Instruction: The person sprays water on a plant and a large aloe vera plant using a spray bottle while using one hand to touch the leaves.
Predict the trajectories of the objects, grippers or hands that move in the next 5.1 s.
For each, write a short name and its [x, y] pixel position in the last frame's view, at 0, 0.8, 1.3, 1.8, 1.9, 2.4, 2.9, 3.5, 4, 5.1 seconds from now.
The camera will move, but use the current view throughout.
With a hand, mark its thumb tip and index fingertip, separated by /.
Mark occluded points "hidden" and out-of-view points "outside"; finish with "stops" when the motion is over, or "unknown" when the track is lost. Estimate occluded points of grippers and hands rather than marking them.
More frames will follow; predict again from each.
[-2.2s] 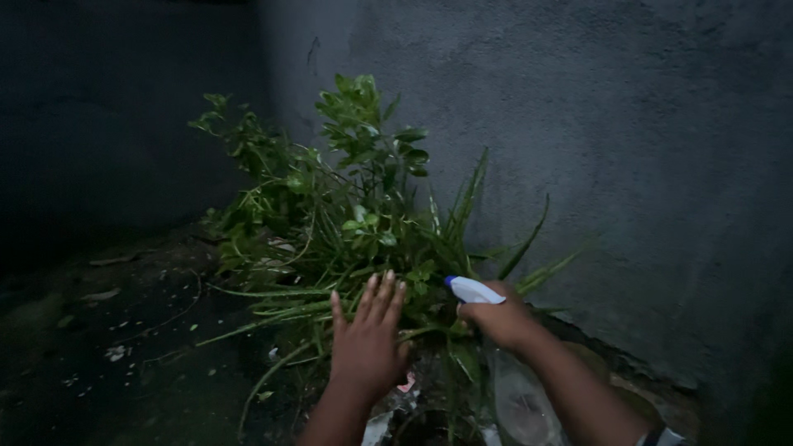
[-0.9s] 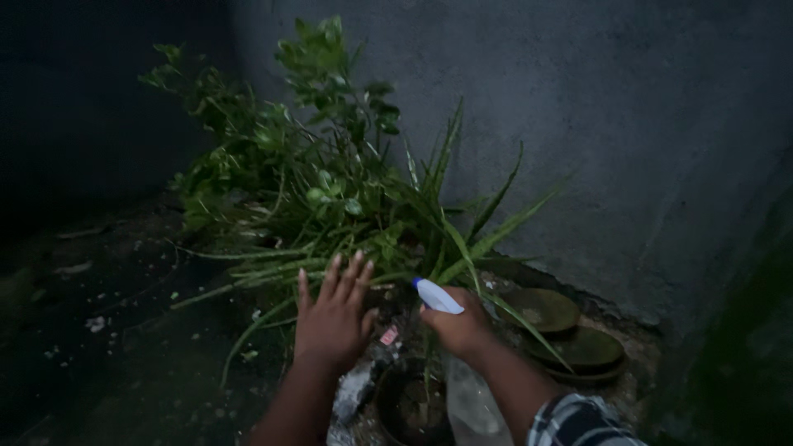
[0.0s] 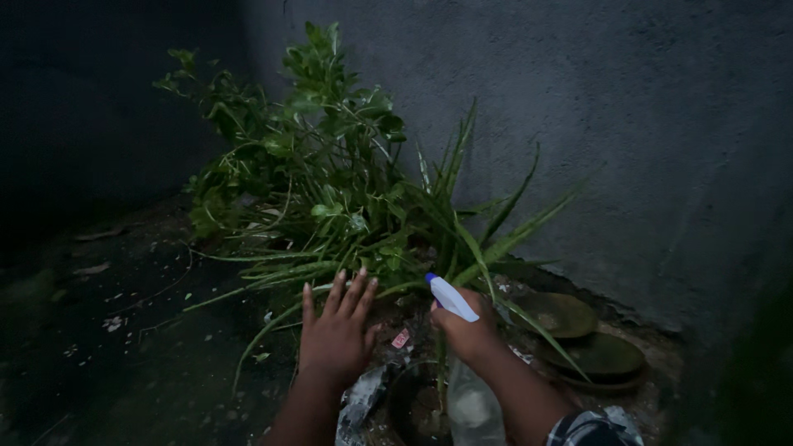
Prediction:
right hand: [437, 315]/[437, 312] [441, 319]/[439, 311] [438, 317]/[440, 309] [433, 324]/[436, 316] [428, 324]/[429, 317] [437, 326]/[438, 319] [435, 332]/[436, 322] [432, 332]/[434, 324] [433, 337]/[434, 330] [428, 341]/[429, 332]

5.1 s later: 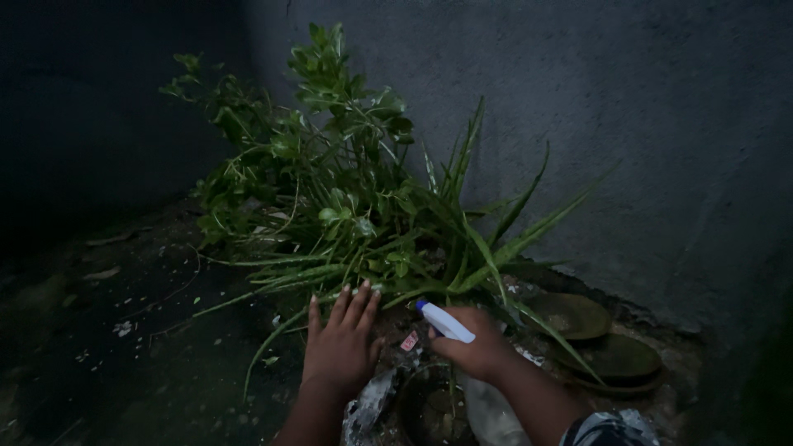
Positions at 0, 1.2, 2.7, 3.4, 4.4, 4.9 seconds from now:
clear spray bottle with white and blue trigger head: [482, 391] [484, 395] [482, 395] [488, 394] [509, 405] [500, 409]
left hand: [380, 342]/[374, 291] [381, 342]/[373, 291] [383, 339]/[374, 291] [380, 340]/[372, 290] [400, 317]/[380, 272] [411, 304]/[386, 267]
right hand: [435, 346]/[436, 337] [435, 351]/[436, 339] [432, 345]/[434, 340] [433, 344]/[437, 338] [455, 334]/[458, 328] [451, 341]/[454, 336]

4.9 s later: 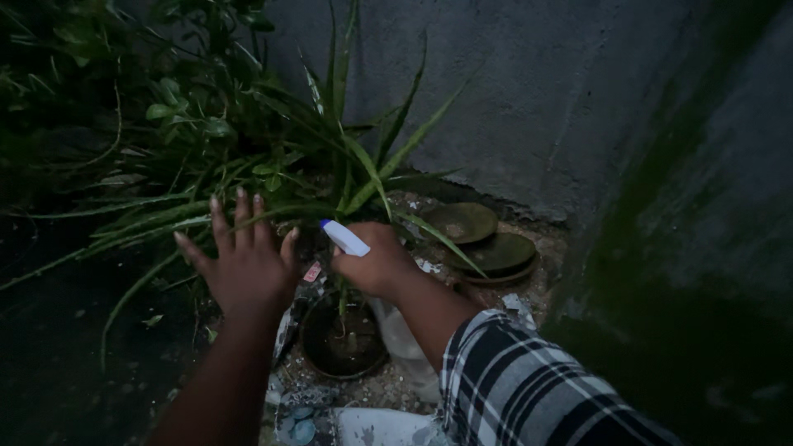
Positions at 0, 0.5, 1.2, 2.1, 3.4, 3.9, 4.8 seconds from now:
clear spray bottle with white and blue trigger head: [390, 317] [392, 314] [394, 304] [388, 303] [403, 259] [391, 270] [386, 300]
left hand: [289, 230]/[253, 193] [288, 235]/[251, 202] [287, 241]/[251, 206] [285, 246]/[252, 209] [278, 237]/[253, 196] [281, 240]/[255, 199] [289, 251]/[269, 205]
right hand: [337, 262]/[340, 256] [344, 263]/[350, 255] [345, 242]/[352, 237] [343, 245]/[346, 233] [370, 233]/[357, 199] [359, 255]/[348, 206] [341, 242]/[343, 215]

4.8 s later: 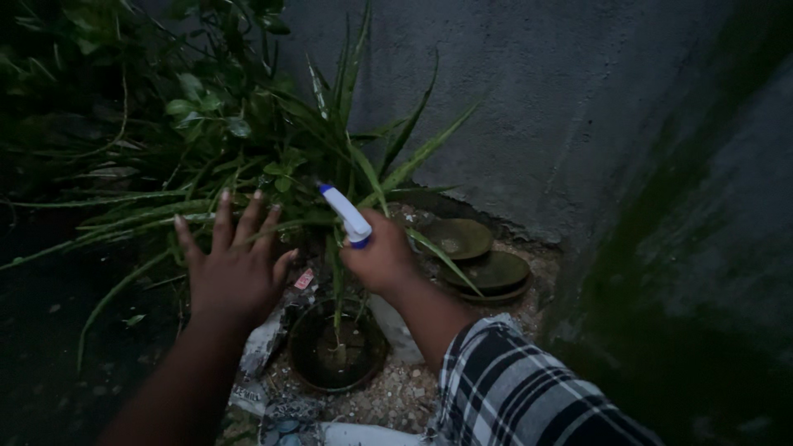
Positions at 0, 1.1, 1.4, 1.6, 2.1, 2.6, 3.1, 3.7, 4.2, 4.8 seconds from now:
clear spray bottle with white and blue trigger head: [384, 310] [381, 300] [384, 295] [377, 289] [377, 287] [380, 286] [391, 300] [379, 304] [374, 300] [382, 311]
left hand: [288, 255]/[271, 206] [311, 232]/[291, 171] [298, 241]/[287, 181] [288, 248]/[277, 190] [284, 247]/[272, 187] [284, 252]/[273, 193] [286, 247]/[263, 196] [289, 253]/[268, 205] [286, 252]/[269, 197] [278, 262]/[270, 207]
right hand: [342, 248]/[346, 221] [349, 250]/[356, 221] [360, 243]/[363, 224] [359, 238]/[364, 212] [357, 241]/[358, 218] [359, 236]/[361, 206] [361, 246]/[364, 219] [342, 259]/[343, 242] [339, 268]/[330, 243] [335, 278]/[327, 259]

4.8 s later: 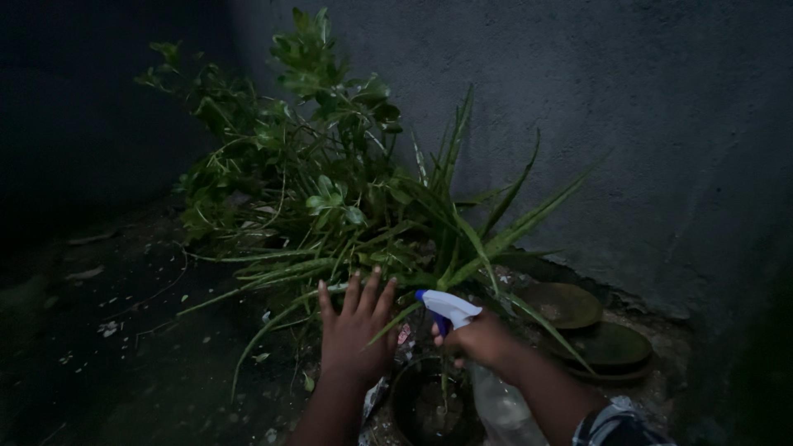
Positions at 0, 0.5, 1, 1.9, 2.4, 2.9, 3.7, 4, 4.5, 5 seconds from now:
left hand: [396, 325]/[391, 275] [394, 323]/[390, 273] [389, 330]/[383, 276] [389, 325]/[382, 285] [388, 328]/[381, 284] [393, 326]/[387, 273] [387, 325]/[385, 280] [381, 337]/[384, 281] [380, 337]/[379, 286] [384, 331]/[380, 279]
right hand: [444, 344]/[436, 324] [435, 341]/[434, 327] [441, 342]/[435, 307] [439, 347]/[430, 320] [437, 341]/[432, 319] [436, 340]/[432, 323] [438, 352]/[429, 322] [436, 348]/[431, 320] [445, 347]/[437, 319] [445, 338]/[442, 322]

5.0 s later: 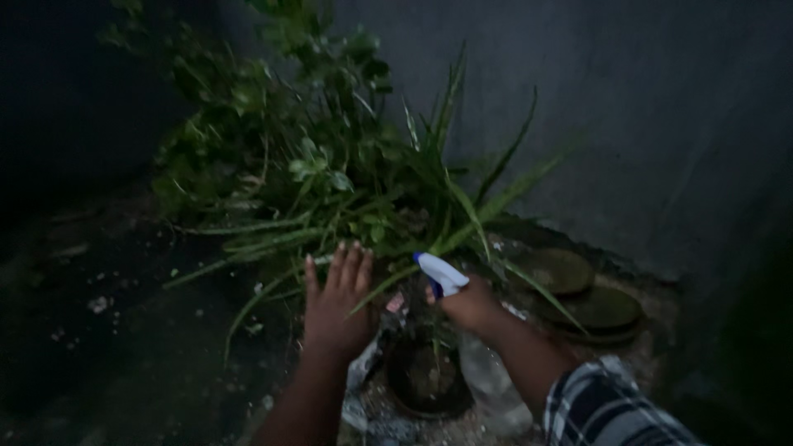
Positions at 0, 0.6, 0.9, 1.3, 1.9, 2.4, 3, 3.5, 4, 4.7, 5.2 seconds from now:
right hand: [434, 305]/[431, 289] [430, 313]/[426, 293] [429, 314]/[426, 294] [431, 307]/[428, 289] [434, 316]/[431, 286] [434, 316]/[425, 287] [431, 318]/[422, 292] [435, 312]/[428, 288] [437, 317]/[429, 286] [430, 324]/[421, 294] [430, 318]/[420, 295]

